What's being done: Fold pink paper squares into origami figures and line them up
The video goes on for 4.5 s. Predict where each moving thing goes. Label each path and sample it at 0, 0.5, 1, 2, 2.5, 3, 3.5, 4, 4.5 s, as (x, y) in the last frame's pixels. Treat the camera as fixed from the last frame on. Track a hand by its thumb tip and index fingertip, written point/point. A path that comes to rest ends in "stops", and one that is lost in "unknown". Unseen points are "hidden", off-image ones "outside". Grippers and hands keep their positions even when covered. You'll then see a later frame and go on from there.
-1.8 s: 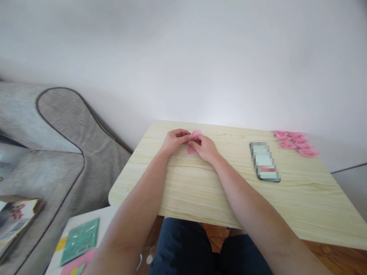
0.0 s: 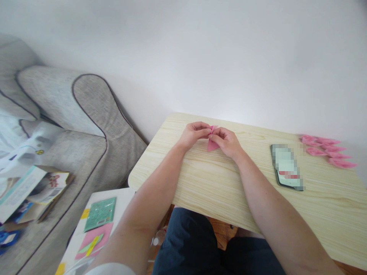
light pink paper square: (213, 141) (214, 142) (213, 144) (213, 142) (213, 141) (220, 135) (231, 153) (253, 181) (253, 189)
left hand: (212, 131)/(211, 129) (213, 131)/(210, 130) (213, 131)/(209, 132) (214, 132)/(210, 132) (211, 132)/(208, 131) (201, 130)/(197, 130) (197, 133)/(198, 125) (243, 198)/(252, 190) (250, 209)/(250, 210)
right hand: (210, 136)/(213, 139) (210, 137)/(213, 139) (210, 138)/(210, 139) (211, 139)/(214, 140) (211, 138)/(212, 138) (224, 131)/(230, 135) (244, 152)/(254, 155) (265, 180)/(269, 180) (267, 192)/(269, 196)

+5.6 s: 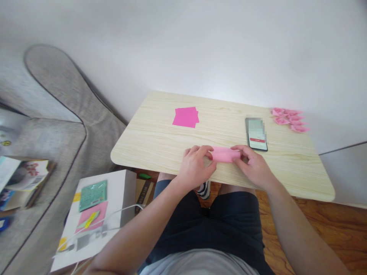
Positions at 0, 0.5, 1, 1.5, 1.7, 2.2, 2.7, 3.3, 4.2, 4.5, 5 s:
left hand: (213, 162)/(215, 152) (216, 154)/(217, 145) (216, 153)/(216, 144) (215, 153)/(215, 146) (215, 153)/(215, 147) (215, 154)/(215, 148) (216, 154)/(219, 152) (217, 158)/(219, 156) (217, 163)/(217, 161) (216, 165)/(217, 160) (211, 172)/(218, 166)
right hand: (235, 158)/(231, 150) (236, 153)/(233, 145) (234, 152)/(232, 145) (233, 152)/(231, 145) (233, 152)/(231, 145) (233, 152)/(231, 144) (233, 152)/(232, 144) (235, 151)/(237, 143) (223, 175)/(219, 162) (221, 178)/(227, 154) (226, 164)/(228, 148)

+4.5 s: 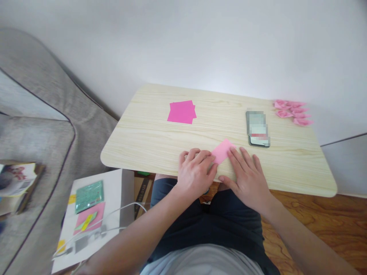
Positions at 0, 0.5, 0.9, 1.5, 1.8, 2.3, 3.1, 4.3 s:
light pink paper square: (221, 152) (220, 152) (215, 150) (213, 152) (212, 163) (211, 162) (210, 161) (220, 165)
left hand: (216, 164)/(216, 159) (210, 172)/(217, 164) (212, 164)/(206, 150) (208, 158)/(207, 150) (207, 182)/(216, 170) (210, 171)/(212, 171) (207, 165)/(205, 151) (203, 161)/(210, 148)
right hand: (221, 177)/(227, 152) (226, 162)/(228, 145) (220, 159)/(225, 141) (218, 160)/(217, 148) (219, 172)/(215, 163) (219, 183)/(216, 171) (215, 158)/(214, 158) (232, 170)/(230, 169)

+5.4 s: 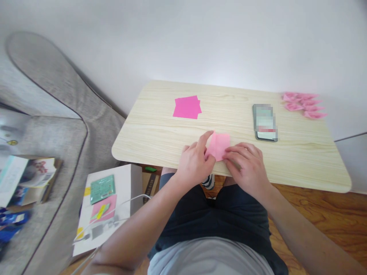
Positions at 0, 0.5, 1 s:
light pink paper square: (218, 146) (217, 152) (211, 151)
left hand: (209, 156)/(213, 132) (203, 154)/(211, 153) (197, 153)/(203, 143)
right hand: (228, 160)/(225, 158) (230, 153)/(228, 152) (221, 145)/(221, 146)

